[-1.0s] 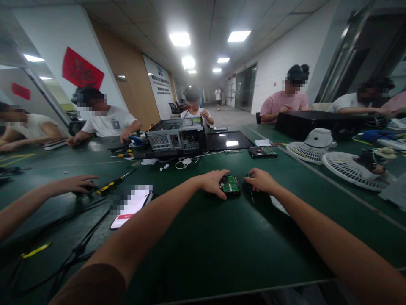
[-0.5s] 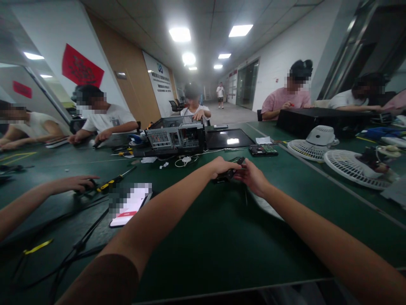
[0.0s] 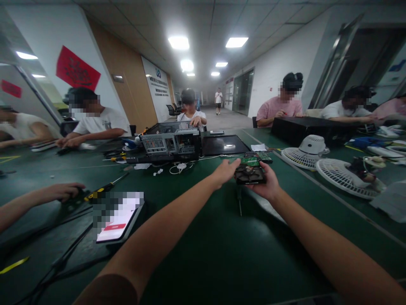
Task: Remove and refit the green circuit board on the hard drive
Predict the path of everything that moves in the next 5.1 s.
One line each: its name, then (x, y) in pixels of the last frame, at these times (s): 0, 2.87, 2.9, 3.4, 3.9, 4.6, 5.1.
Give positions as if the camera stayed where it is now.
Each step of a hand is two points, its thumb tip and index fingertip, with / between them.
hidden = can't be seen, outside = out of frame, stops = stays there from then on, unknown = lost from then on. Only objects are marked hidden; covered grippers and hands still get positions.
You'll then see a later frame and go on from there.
black hard drive: (249, 174) (197, 178) (197, 178) (199, 186) (201, 189) (206, 197) (206, 197)
green circuit board: (251, 161) (265, 172) (265, 172) hidden hidden hidden hidden
right hand: (258, 162)/(244, 162) (236, 169)/(241, 171) (237, 169)/(243, 172) (250, 166)/(260, 163) (255, 175)/(259, 173) (280, 174)/(286, 171) (280, 179)/(287, 179)

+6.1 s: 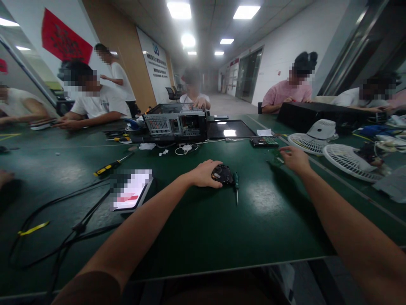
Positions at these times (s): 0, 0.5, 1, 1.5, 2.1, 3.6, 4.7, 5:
black hard drive: (221, 175) (218, 179) (218, 179) (218, 179) (219, 178) (220, 177) (214, 176) (213, 174)
green circuit board: (277, 158) (228, 163) (228, 168) (225, 168) (227, 171) (226, 171) stops
green-handled screwdriver: (237, 186) (237, 186) (237, 186) (237, 186) (246, 171) (243, 170) (280, 156) (267, 150)
left hand: (221, 186)/(223, 163) (226, 159)/(226, 157) (227, 171)/(227, 164) (224, 169)/(222, 163) (226, 173)/(227, 165) (224, 173)/(225, 161) (240, 189)/(236, 174) (239, 188)/(235, 173)
right hand: (281, 152)/(280, 150) (228, 164)/(230, 156) (230, 164)/(231, 159) (236, 174)/(233, 167) (239, 168)/(242, 169) (231, 172)/(231, 162) (273, 155)/(272, 153) (270, 153)/(267, 147)

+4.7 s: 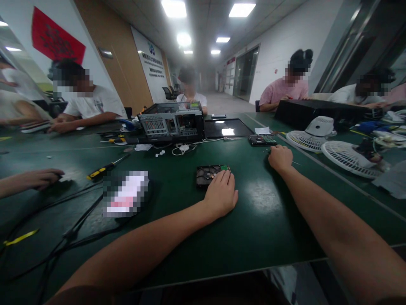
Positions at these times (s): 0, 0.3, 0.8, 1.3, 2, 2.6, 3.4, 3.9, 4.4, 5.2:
black hard drive: (212, 177) (211, 175) (211, 176) (214, 177) (217, 176) (218, 177) stops
green circuit board: (224, 170) (223, 168) (224, 170) (226, 171) (230, 175) (230, 176) (234, 177) stops
green-handled screwdriver: (279, 155) (267, 150) (269, 151) (252, 154) (246, 164) (244, 165) (250, 160) (245, 156) (245, 157) (241, 160)
left hand: (239, 190)/(234, 175) (238, 189)/(234, 173) (238, 189)/(235, 174) (235, 186)/(232, 174) (239, 193)/(238, 184) stops
right hand: (272, 154)/(271, 152) (269, 152)/(266, 145) (269, 153)/(267, 153) (245, 154)/(243, 153) (236, 172)/(235, 170) (237, 172)/(236, 170) (248, 139)/(246, 148) (241, 144)/(244, 153) (239, 147)/(243, 151) (244, 142)/(239, 152)

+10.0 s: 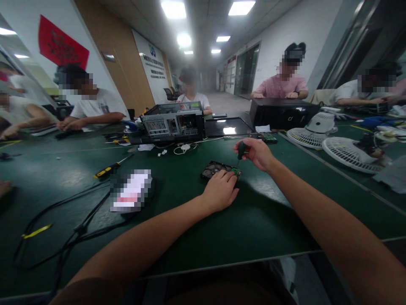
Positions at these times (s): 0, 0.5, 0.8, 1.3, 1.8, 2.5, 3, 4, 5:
right hand: (244, 141)/(238, 144) (246, 139)/(238, 144) (243, 141)/(239, 145) (241, 140)/(235, 141) (236, 146)/(239, 139) (240, 151)/(240, 134) (239, 150)/(245, 138) stops

